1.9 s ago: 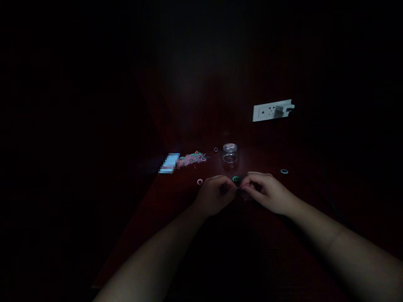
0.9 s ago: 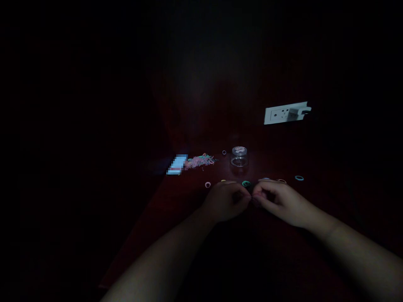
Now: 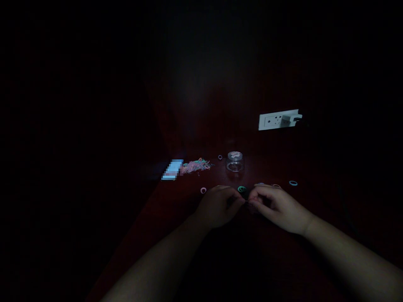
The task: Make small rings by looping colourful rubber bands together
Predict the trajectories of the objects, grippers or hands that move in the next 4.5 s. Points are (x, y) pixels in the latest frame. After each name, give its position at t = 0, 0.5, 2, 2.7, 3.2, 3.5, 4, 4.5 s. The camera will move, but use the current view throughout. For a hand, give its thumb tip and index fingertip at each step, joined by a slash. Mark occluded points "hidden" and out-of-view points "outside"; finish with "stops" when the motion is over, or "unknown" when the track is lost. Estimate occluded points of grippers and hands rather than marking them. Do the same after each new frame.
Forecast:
light purple rubber band: (246, 201) (246, 201) (245, 201) (247, 201) (247, 202) (247, 202) (247, 201) (256, 206)
right hand: (249, 201)/(252, 206) (249, 201)/(253, 207) (251, 200)/(252, 204) (253, 202)/(252, 203) (252, 200)/(252, 202) (252, 204)/(253, 206) (252, 201)/(256, 205) (260, 206)/(262, 210)

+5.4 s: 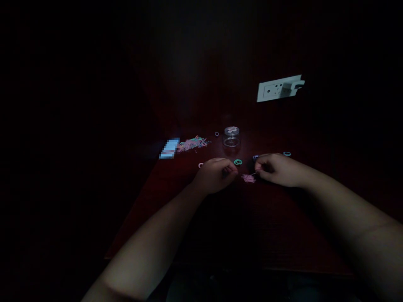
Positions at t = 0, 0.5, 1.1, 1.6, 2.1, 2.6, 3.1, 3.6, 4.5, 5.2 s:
light purple rubber band: (253, 174) (251, 175) (250, 172) (273, 162) (276, 170) hidden hidden hidden hidden hidden
left hand: (236, 173)/(235, 173) (237, 172)/(237, 173) (237, 173)/(236, 173) (235, 173)/(235, 174) (234, 173)/(234, 174) (234, 172)/(234, 174) (235, 173)/(235, 174) (235, 173)/(236, 174) (241, 178)/(243, 177) (239, 174)/(237, 177)
right hand: (257, 173)/(260, 176) (252, 174)/(255, 178) (252, 172)/(257, 175) (278, 159)/(279, 162) (280, 170)/(281, 171) (280, 169)/(282, 171) (254, 176)/(249, 176) (250, 177)/(248, 179) (246, 174)/(246, 176) (247, 172)/(249, 172)

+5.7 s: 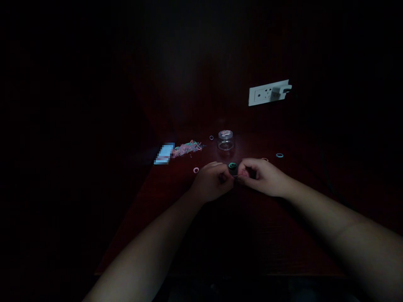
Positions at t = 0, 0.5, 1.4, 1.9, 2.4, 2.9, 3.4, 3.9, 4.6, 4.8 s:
light purple rubber band: hidden hidden hidden hidden hidden hidden hidden (204, 158) (217, 162) (223, 165)
left hand: (231, 179)/(227, 182) (233, 175)/(229, 180) (232, 181)/(231, 183) (231, 180)/(230, 181) (220, 169)/(218, 173) (180, 152)/(184, 151) (190, 164)/(194, 157) (200, 159)/(201, 158) (215, 161)/(216, 160) (221, 164)/(222, 163)
right hand: (239, 178)/(243, 180) (239, 177)/(242, 179) (246, 178)/(247, 181) (246, 178)/(245, 181) (250, 171)/(242, 174) (247, 172)/(241, 176) (246, 171)/(242, 175) (268, 143)/(262, 144) unknown

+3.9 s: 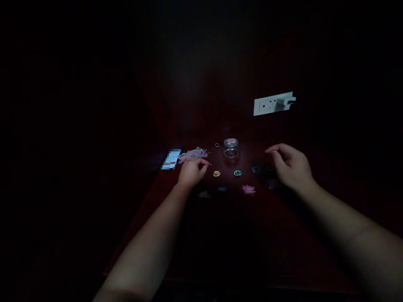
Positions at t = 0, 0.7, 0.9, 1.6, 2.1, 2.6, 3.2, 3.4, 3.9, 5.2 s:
light purple rubber band: (210, 164) (222, 169) (229, 172) (240, 177) (241, 178) (241, 177) (240, 177) (240, 178) (240, 178) (269, 178)
left hand: (206, 165)/(207, 164) (220, 168)/(221, 167) (227, 171)/(227, 169) (239, 178)/(238, 176) (239, 179)/(237, 178) (238, 179)/(236, 178) (236, 179)/(236, 178) (236, 179)/(235, 179) (236, 179)/(236, 180) (233, 181)/(233, 181)

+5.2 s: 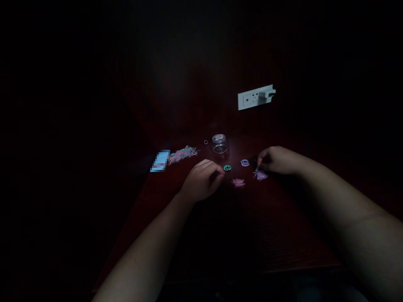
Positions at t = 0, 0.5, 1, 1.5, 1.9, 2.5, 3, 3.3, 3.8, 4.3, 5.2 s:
left hand: (222, 175)/(222, 176) (222, 176)/(223, 177) (222, 176)/(223, 177) (222, 176)/(223, 177) (222, 176)/(223, 176) (220, 174)/(220, 174) (172, 163)/(175, 160) (176, 167)/(177, 161) (182, 166)/(180, 161) stops
right hand: (263, 167)/(259, 169) (265, 170)/(262, 171) (263, 178)/(257, 172) (265, 178)/(259, 176) (266, 178)/(261, 176) (259, 147)/(262, 155) (263, 149)/(257, 149) (259, 154)/(253, 155) (255, 155)/(251, 157) (252, 156)/(249, 159) (251, 158)/(249, 160)

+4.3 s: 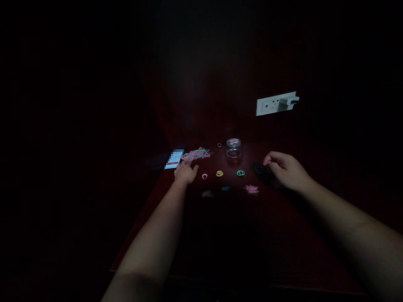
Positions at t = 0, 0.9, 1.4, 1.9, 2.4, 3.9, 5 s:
left hand: (198, 166)/(192, 161) (195, 167)/(193, 163) (196, 161)/(196, 161) (193, 162)/(196, 161) (192, 162)/(194, 160) (239, 180)/(241, 179) (240, 182)/(242, 180)
right hand: (268, 165)/(265, 167) (267, 166)/(265, 168) (266, 166)/(264, 169) (264, 168)/(262, 171) (263, 169)/(261, 172) (246, 182)/(245, 184) (247, 183)/(248, 186)

